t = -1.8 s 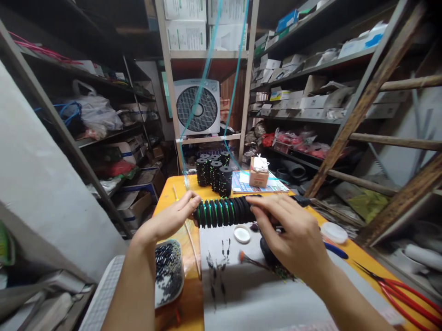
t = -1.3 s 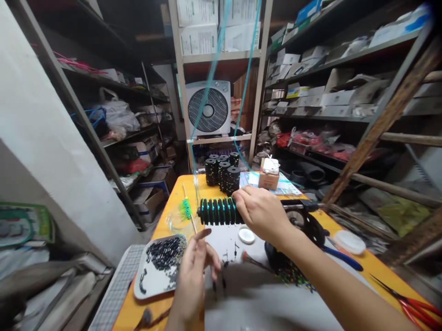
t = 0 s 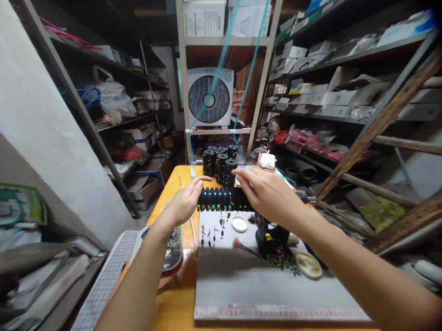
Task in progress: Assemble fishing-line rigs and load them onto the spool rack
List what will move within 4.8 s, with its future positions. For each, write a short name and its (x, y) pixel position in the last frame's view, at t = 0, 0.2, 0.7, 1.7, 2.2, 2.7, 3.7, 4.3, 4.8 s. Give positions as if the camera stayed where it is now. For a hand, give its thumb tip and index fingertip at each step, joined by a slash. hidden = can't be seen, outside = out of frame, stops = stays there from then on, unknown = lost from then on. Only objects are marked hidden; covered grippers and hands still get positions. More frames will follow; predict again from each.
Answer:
row of black foam spools on a spindle: (227, 200) (227, 199) (226, 199) (220, 199) (227, 198) (233, 199) (235, 199) (238, 198) (232, 198)
small ball-head pin: hidden hidden hidden hidden hidden hidden hidden (272, 232) (232, 186)
left hand: (203, 181)/(214, 182) (205, 176)/(211, 185) (216, 185)/(223, 189) (212, 186)/(222, 189) (213, 184)/(221, 184) (223, 191)/(233, 190) (222, 193)/(233, 188) (216, 187)/(230, 188) (216, 185)/(230, 188)
right hand: (239, 178)/(234, 175) (236, 184)/(232, 187) (234, 180)/(226, 183) (226, 199)/(220, 203) (253, 192)/(243, 179) (233, 184)/(243, 194) (289, 268)/(288, 271) (280, 239)/(277, 237) (243, 190)/(240, 188)

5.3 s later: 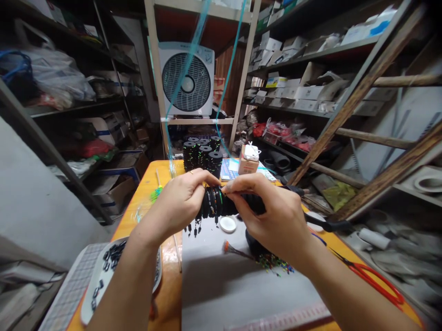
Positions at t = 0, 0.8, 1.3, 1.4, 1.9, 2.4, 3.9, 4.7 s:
row of black foam spools on a spindle: (221, 202) (218, 203) (225, 200) (226, 200) (222, 200) (218, 202) (210, 204) (208, 205)
small ball-head pin: hidden hidden hidden hidden hidden (270, 240) (209, 191) (207, 197)
left hand: (202, 186)/(220, 188) (202, 186)/(219, 189) (203, 186)/(219, 188) (204, 185)/(219, 189) (210, 185)/(213, 185) (205, 213)/(210, 188) (203, 198)/(210, 188) (204, 197)/(209, 189)
right hand: (235, 192)/(230, 193) (237, 207)/(223, 214) (234, 229)/(221, 215) (242, 232)/(221, 214) (284, 274)/(283, 276) (281, 246)/(275, 245) (221, 191)/(217, 196) (223, 199)/(212, 204)

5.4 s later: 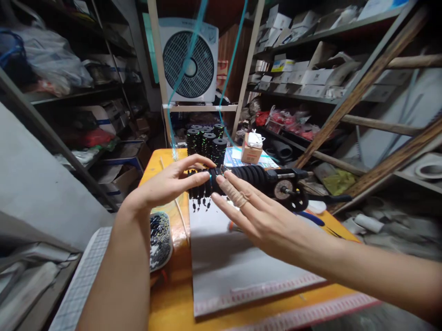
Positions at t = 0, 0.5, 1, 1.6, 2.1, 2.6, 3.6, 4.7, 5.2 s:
small ball-head pin: hidden hidden hidden (254, 181) (230, 174) (227, 179) (229, 192) (226, 173) hidden
left hand: (213, 176)/(216, 170) (224, 199)/(226, 169) (222, 198)/(227, 168) (218, 168)/(221, 168) (221, 183)/(224, 168) (222, 181)/(222, 167) (220, 184)/(222, 165) (218, 166)/(221, 169) (219, 167)/(221, 169)
right hand: (243, 215)/(218, 199) (292, 247)/(290, 250) (281, 244)/(278, 249) (265, 187)/(264, 182) (241, 176)/(243, 177) (238, 180)/(241, 186) (242, 188)/(248, 200) (235, 174)/(241, 181) (239, 184)/(230, 195)

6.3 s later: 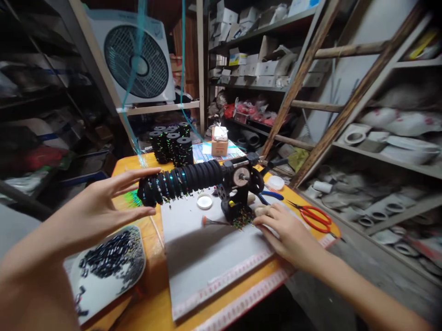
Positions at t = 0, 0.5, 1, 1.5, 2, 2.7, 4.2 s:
row of black foam spools on a spindle: (183, 181) (182, 181) (183, 181) (171, 182) (169, 183) (167, 185) (182, 181)
small ball-head pin: hidden hidden (234, 221) (144, 174) (142, 174) (142, 184) hidden
left hand: (156, 207)/(161, 173) (154, 207)/(158, 165) (151, 208)/(153, 180) (152, 206)/(154, 178) (149, 207)/(154, 177) (155, 210)/(150, 180) (158, 202)/(160, 178)
right hand: (261, 224)/(255, 227) (240, 229)/(240, 233) (241, 220)/(237, 223) (155, 175)/(156, 175) (152, 174)/(154, 171) (157, 183)/(158, 184) (249, 230)/(249, 236)

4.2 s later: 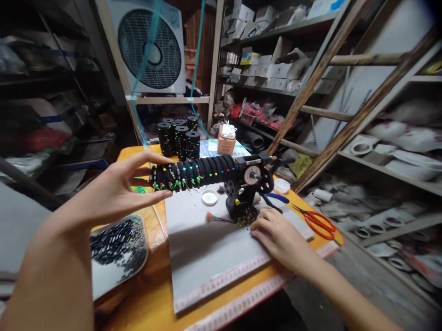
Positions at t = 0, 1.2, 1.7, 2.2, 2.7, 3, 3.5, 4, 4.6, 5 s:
row of black foam spools on a spindle: (195, 173) (185, 173) (184, 175) (180, 176) (181, 175) (182, 176) (176, 177) (190, 174) stops
small ball-head pin: hidden (168, 165) (167, 168) (167, 172) (162, 174) hidden hidden hidden hidden hidden
left hand: (169, 191)/(171, 168) (170, 190)/(171, 169) (170, 193)/(171, 170) (170, 196)/(170, 168) (170, 196)/(170, 169) (170, 193)/(171, 167) (168, 196)/(170, 169) (177, 195)/(178, 167) (176, 195)/(177, 167) (179, 187)/(176, 167)
right hand: (254, 230)/(254, 235) (175, 164)/(174, 171) (173, 169)/(174, 176) (172, 172)/(174, 178) (175, 175)/(169, 186) (177, 175)/(174, 186) (174, 200)/(169, 185) (253, 212)/(242, 200) (237, 223)/(233, 225) (235, 224)/(226, 229)

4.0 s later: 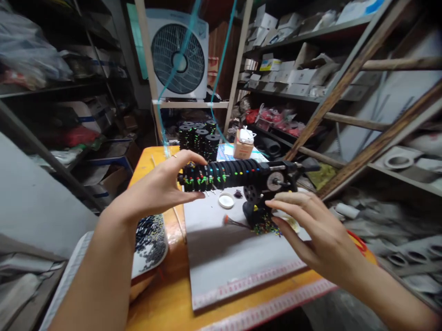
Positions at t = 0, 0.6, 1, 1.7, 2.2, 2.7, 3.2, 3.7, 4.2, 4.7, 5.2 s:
small ball-head pin: hidden hidden hidden (221, 170) (205, 163) (205, 166) (204, 165) (205, 171) (205, 176) hidden hidden
left hand: (205, 193)/(207, 167) (203, 193)/(205, 168) (207, 186)/(204, 167) (206, 185)/(205, 167) (205, 185)/(205, 168) (206, 186)/(205, 167) (206, 185)/(206, 168) (206, 186)/(206, 166) (206, 186)/(206, 166) (205, 187)/(206, 165) (200, 195)/(208, 158)
right hand: (279, 218)/(268, 205) (255, 229)/(251, 230) (254, 229)/(244, 234) (226, 173)/(227, 174) (209, 162)/(206, 165) (211, 163)/(207, 167) (209, 163)/(206, 168) (212, 170)/(209, 174) (214, 172)/(207, 181) (218, 187)/(201, 186) (286, 223)/(276, 205)

